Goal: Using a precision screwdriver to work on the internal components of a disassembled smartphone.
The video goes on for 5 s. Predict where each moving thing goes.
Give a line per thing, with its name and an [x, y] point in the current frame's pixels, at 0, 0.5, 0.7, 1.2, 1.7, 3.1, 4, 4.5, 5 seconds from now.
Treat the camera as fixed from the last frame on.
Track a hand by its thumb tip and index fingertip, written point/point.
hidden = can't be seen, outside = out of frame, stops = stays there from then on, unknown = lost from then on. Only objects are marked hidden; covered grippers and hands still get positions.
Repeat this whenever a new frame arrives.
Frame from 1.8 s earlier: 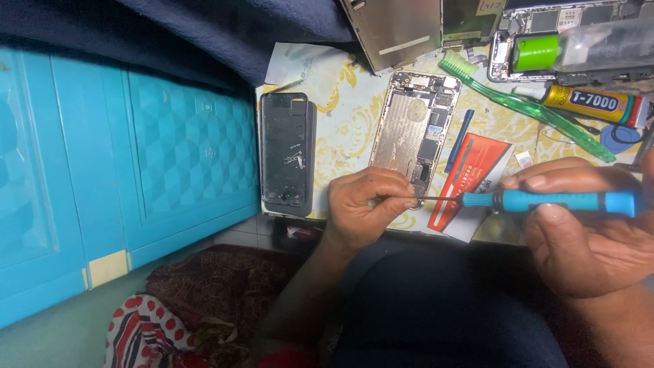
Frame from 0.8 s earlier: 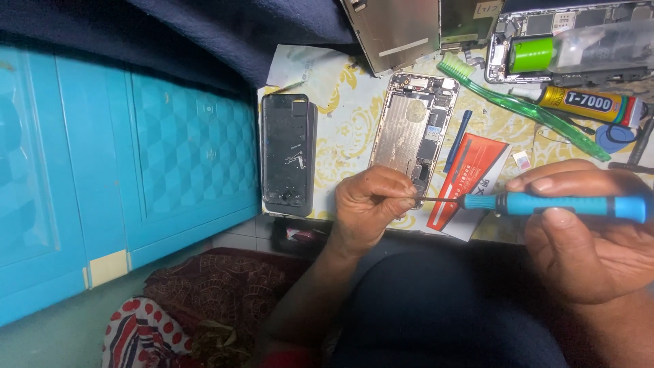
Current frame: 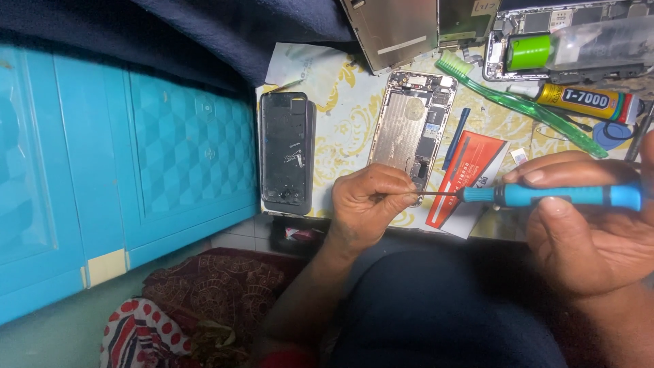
blue precision screwdriver: [529, 194] [533, 189] [533, 187] [539, 179] [537, 185] [538, 176] [533, 148] [528, 134] [525, 134]
left hand: [414, 200]/[408, 194] [416, 200]/[412, 189] [416, 200]/[412, 190] [409, 192]/[410, 184] [413, 196]/[409, 188] [421, 189]/[415, 181] [417, 184]/[421, 173] [412, 168]/[417, 163] [410, 163]/[413, 157]
right hand: [553, 195]/[644, 129] [559, 190]/[563, 167] [559, 190]/[564, 166] [570, 180]/[579, 159] [564, 186]/[574, 166] [562, 177]/[561, 159] [564, 140]/outside [555, 128]/[653, 35] [551, 127]/outside

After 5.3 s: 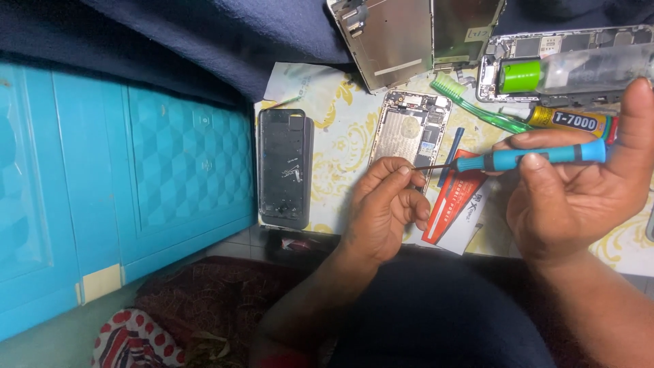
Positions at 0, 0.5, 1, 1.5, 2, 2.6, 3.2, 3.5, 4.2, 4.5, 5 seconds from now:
blue precision screwdriver: [512, 159] [513, 153] [516, 151] [520, 157] [528, 170] [518, 182] [521, 182] [527, 183] [533, 173] [530, 171] [526, 172]
left hand: [403, 174]/[407, 168] [411, 179]/[415, 172] [410, 182]/[417, 176] [406, 184]/[412, 184] [405, 185]/[413, 186] [402, 180]/[412, 173] [407, 185]/[415, 180] [410, 189]/[421, 188] [420, 200]/[427, 200] [423, 207]/[429, 212] [422, 205]/[428, 209]
right hand: [534, 154]/[641, 91] [539, 146]/[643, 77] [544, 139]/[652, 56] [549, 147]/[644, 68] [559, 169]/[622, 130] [545, 186]/[649, 138] [551, 182]/[594, 155] [560, 184]/[638, 143] [564, 166]/[620, 136] [562, 156]/outside [559, 157]/outside

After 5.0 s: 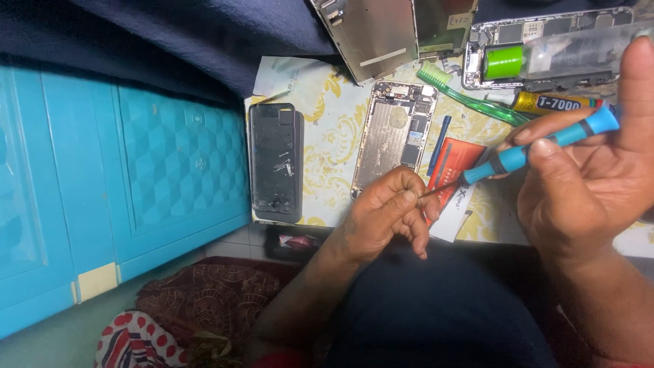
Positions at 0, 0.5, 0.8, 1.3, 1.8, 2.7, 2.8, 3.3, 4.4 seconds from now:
blue precision screwdriver: [515, 158] [517, 162] [519, 160] [518, 162] [520, 162] [517, 163] [519, 162] [525, 161] [526, 167]
right hand: [546, 141]/[641, 53] [543, 145]/[644, 62] [546, 144]/[646, 64] [544, 145]/[644, 64] [547, 146]/[650, 66] [544, 145]/[648, 63] [546, 144]/[648, 67] [554, 146]/outside [553, 150]/outside

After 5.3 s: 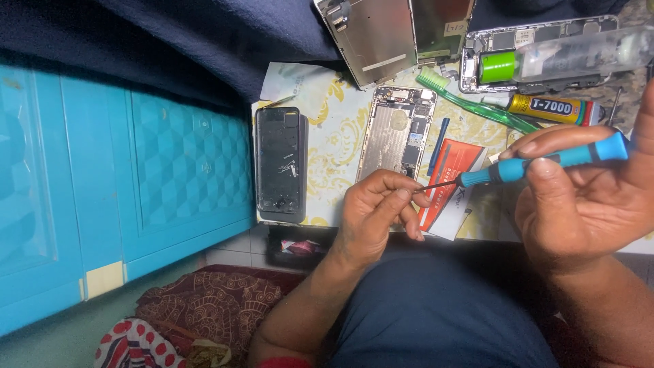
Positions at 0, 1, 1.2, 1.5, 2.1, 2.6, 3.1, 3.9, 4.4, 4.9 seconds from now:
blue precision screwdriver: [516, 169] [520, 170] [520, 174] [518, 177] [516, 182] [517, 187] [522, 200] [522, 205] stops
left hand: [406, 195]/[416, 186] [399, 187]/[406, 184] [394, 187]/[403, 186] [400, 189]/[413, 186] [401, 189]/[413, 183] [403, 194]/[415, 188] [399, 200]/[412, 195] stops
right hand: [546, 156]/[649, 89] [551, 156]/outside [551, 168]/outside [545, 169]/outside [543, 179]/outside [543, 184]/outside [550, 198]/[615, 171] [548, 203]/outside [549, 203]/outside [544, 204]/outside

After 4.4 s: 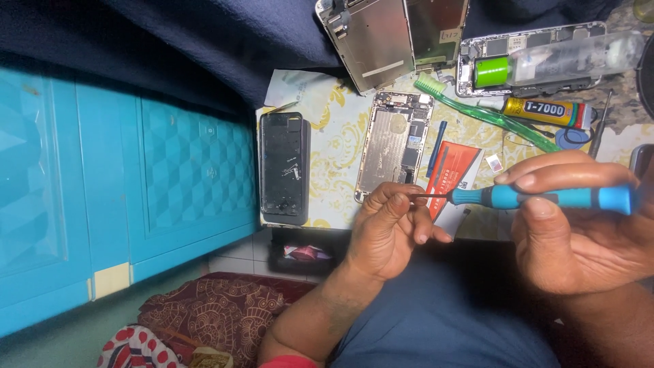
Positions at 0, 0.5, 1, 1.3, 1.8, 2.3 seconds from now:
blue precision screwdriver: [512, 196] [510, 197] [509, 196] [520, 188] [527, 166] [504, 145]
left hand: [397, 200]/[411, 194] [396, 200]/[410, 193] [395, 198]/[409, 193] [391, 196]/[409, 191] [396, 204]/[409, 192] [400, 193]/[414, 178]
right hand: [539, 196]/[643, 161] [535, 197]/[642, 168] [535, 194]/outside [550, 187]/[635, 144] [556, 158]/[645, 86] [537, 132]/[593, 53]

